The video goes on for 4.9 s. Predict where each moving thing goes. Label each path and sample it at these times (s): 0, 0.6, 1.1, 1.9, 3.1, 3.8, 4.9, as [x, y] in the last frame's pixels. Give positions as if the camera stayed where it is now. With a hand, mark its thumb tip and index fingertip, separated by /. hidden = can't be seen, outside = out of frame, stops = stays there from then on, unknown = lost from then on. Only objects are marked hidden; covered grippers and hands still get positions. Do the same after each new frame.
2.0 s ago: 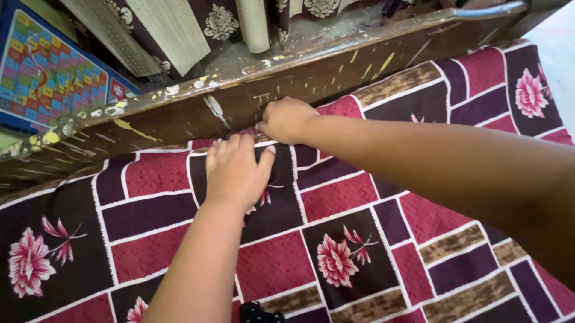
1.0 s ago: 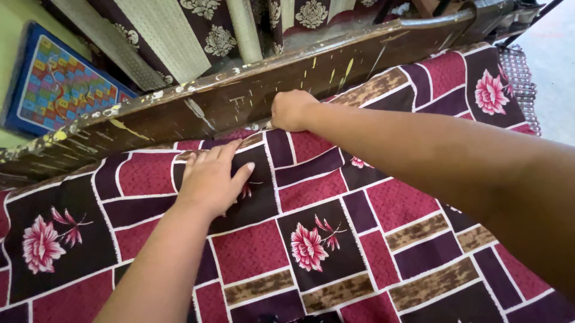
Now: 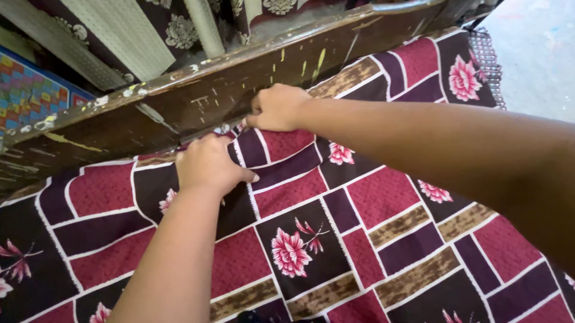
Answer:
left hand: [255, 181]/[234, 153] [253, 187]/[230, 145] [238, 146]/[231, 145] [279, 169]/[241, 129] [268, 184]/[247, 131] [242, 168]/[238, 145] [180, 152]/[169, 151]
right hand: [249, 124]/[263, 118] [277, 110]/[285, 94] [246, 125]/[273, 128] [247, 115]/[269, 118] [311, 95]/[313, 88] [237, 132]/[238, 135] [208, 136]/[211, 134]

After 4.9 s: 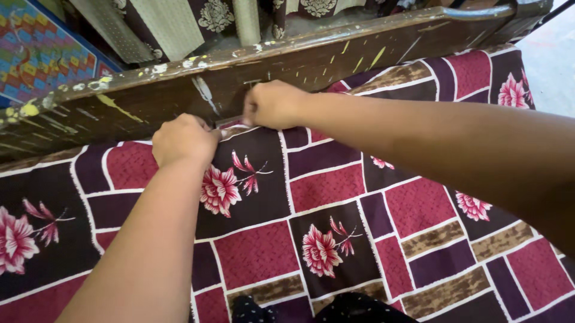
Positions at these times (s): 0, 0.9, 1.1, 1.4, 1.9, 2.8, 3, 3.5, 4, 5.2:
left hand: [220, 134]/[208, 131] [169, 138]/[149, 149] [159, 136]/[153, 137] [161, 138]/[143, 144] [148, 151]/[143, 150] [103, 153]/[99, 150] [97, 150]/[90, 145] [108, 152]/[91, 152] [64, 168]/[68, 173] outside
right hand: [249, 121]/[251, 120] [223, 129]/[234, 117] [223, 127]/[232, 114] [225, 123]/[229, 116] [158, 145]/[164, 140] [166, 142]/[170, 139] [152, 139]/[159, 138] [114, 164]/[137, 163] [110, 170]/[136, 165] [62, 181]/[93, 178]

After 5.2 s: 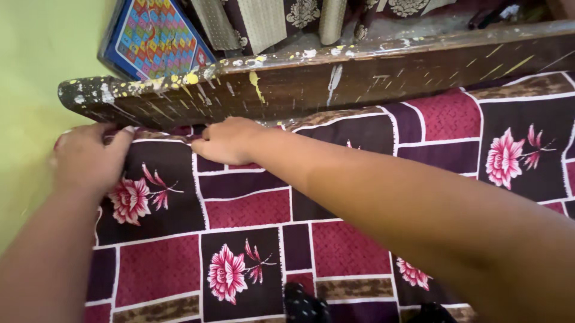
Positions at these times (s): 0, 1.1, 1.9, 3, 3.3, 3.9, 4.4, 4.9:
left hand: [129, 132]/[113, 126] [89, 126]/[81, 125] [146, 139]/[139, 138] [208, 134]/[203, 140] [203, 126]/[196, 131] [224, 128]/[220, 130] [235, 124]/[223, 121] [233, 124]/[220, 129]
right hand: [196, 145]/[211, 147] [197, 146]/[208, 143] [199, 144]/[224, 152] [220, 131]/[231, 132] [220, 140]/[236, 136] [226, 164]/[259, 144] [237, 154]/[243, 120] [260, 133]/[289, 128]

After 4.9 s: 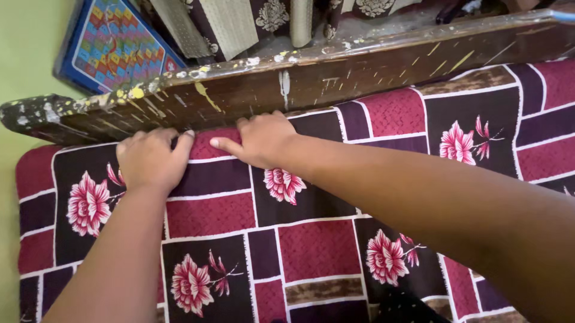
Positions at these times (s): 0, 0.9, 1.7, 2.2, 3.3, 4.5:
left hand: [190, 135]/[178, 141] [216, 127]/[211, 133] [250, 138]/[241, 136] [256, 123]/[248, 131] [282, 123]/[272, 123] [298, 137]/[280, 135]
right hand: [213, 143]/[249, 136] [229, 129]/[248, 141] [262, 125]/[281, 132] [272, 128]/[277, 135] [296, 118]/[317, 131] [344, 114]/[345, 117]

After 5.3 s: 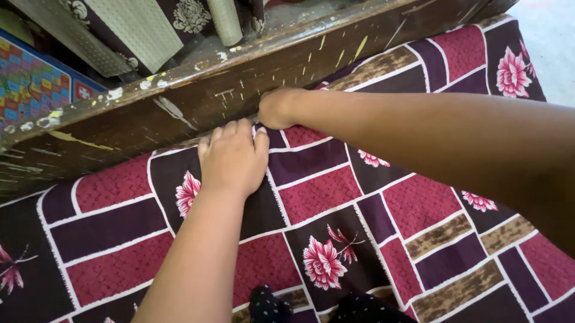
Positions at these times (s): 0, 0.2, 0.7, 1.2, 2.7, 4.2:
left hand: [261, 133]/[247, 129] [265, 129]/[243, 133] [264, 138]/[243, 140] [285, 138]/[274, 107] [323, 169]/[286, 122] [296, 126]/[254, 129]
right hand: [263, 117]/[272, 116] [261, 122]/[266, 120] [303, 110]/[305, 105] [317, 96]/[319, 90] [343, 83]/[346, 78] [301, 96]/[322, 107]

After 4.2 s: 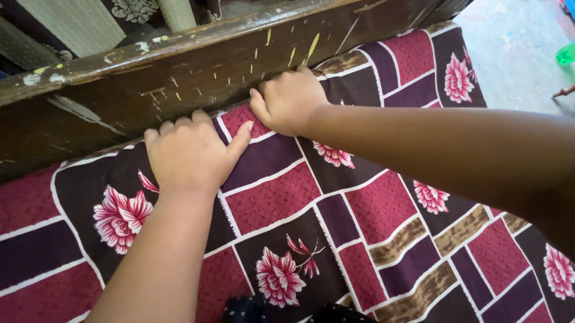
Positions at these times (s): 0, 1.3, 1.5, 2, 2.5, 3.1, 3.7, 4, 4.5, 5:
left hand: [247, 128]/[199, 132] [179, 129]/[167, 143] [160, 144]/[129, 150] [121, 146]/[123, 162] [94, 159]/[79, 173] [83, 157]/[80, 172] [50, 169]/[49, 192] [15, 179]/[40, 180] [7, 176]/outside outside
right hand: [252, 96]/[277, 107] [188, 122]/[219, 133] [186, 122]/[218, 132] [134, 148]/[150, 147] [109, 160]/[161, 157] [119, 133]/[152, 141] [60, 180]/[91, 176] [48, 182]/[94, 174] [51, 169]/[94, 172] outside/[49, 198]

